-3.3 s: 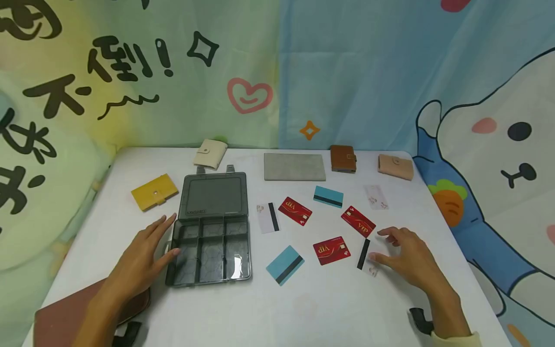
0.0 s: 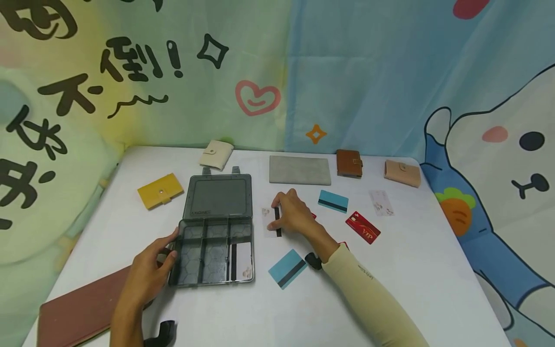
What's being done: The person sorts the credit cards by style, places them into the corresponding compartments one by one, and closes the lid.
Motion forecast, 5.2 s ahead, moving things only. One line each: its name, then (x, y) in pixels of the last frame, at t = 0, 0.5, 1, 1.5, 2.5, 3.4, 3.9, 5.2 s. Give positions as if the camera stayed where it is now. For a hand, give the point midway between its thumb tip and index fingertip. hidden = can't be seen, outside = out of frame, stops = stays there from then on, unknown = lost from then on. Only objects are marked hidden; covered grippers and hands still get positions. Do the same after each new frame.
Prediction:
white card with black stripe: (271, 221) (270, 213) (245, 242) (240, 262) stops
blue card with black stripe: (287, 269) (287, 269) (287, 269) (287, 269) (282, 271) (269, 242) (226, 253) (215, 267)
right hand: (278, 215) (274, 200) (254, 224) (249, 241) (286, 272) (270, 226) (236, 233) (289, 205)

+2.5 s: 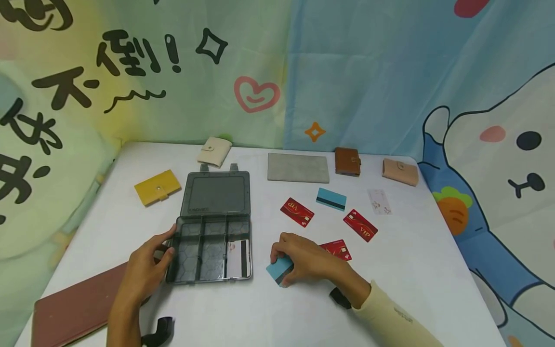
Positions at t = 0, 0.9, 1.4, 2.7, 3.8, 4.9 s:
blue card with black stripe: (280, 268) (267, 239) (224, 250) (213, 264) stops
red VIP card: (297, 212) (297, 212) (297, 212) (291, 207) (268, 218) (186, 261)
right hand: (283, 269) (269, 223) (234, 231) (287, 202) (272, 202) (203, 251)

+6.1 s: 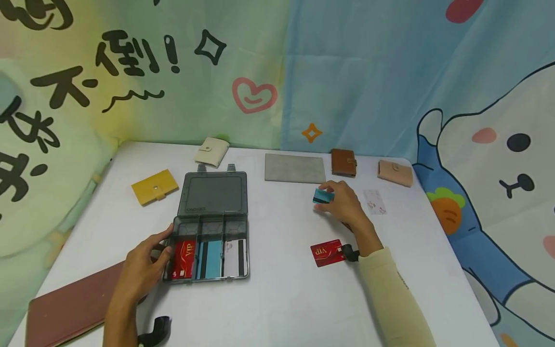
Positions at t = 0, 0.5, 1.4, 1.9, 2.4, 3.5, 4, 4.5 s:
blue card with black stripe: (324, 197) (314, 207) (229, 244) (210, 258) stops
red VIP card: (328, 253) (328, 253) (328, 253) (328, 253) (328, 253) (289, 246) (229, 247) (183, 258)
right hand: (322, 196) (321, 204) (240, 231) (228, 243) (285, 244) (296, 237) (237, 233) (202, 240)

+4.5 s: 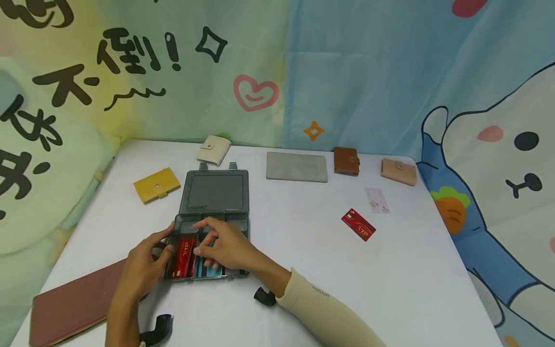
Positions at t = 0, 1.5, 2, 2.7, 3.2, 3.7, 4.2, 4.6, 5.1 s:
red VIP card: (358, 225) (356, 223) (321, 233) (231, 245) (185, 258) stops
right hand: (203, 239) (361, 218) (327, 222) (243, 228) (202, 237) (216, 232) (304, 196) (361, 190) (380, 193)

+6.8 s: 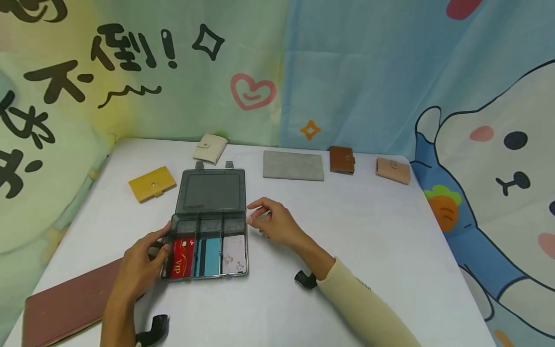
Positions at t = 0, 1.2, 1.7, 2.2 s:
gray plastic compartment box with lid: (207, 237) (214, 244) stops
left hand: (181, 232) (185, 237) (183, 234) (191, 244)
right hand: (255, 213) (262, 185) (235, 246) (237, 260)

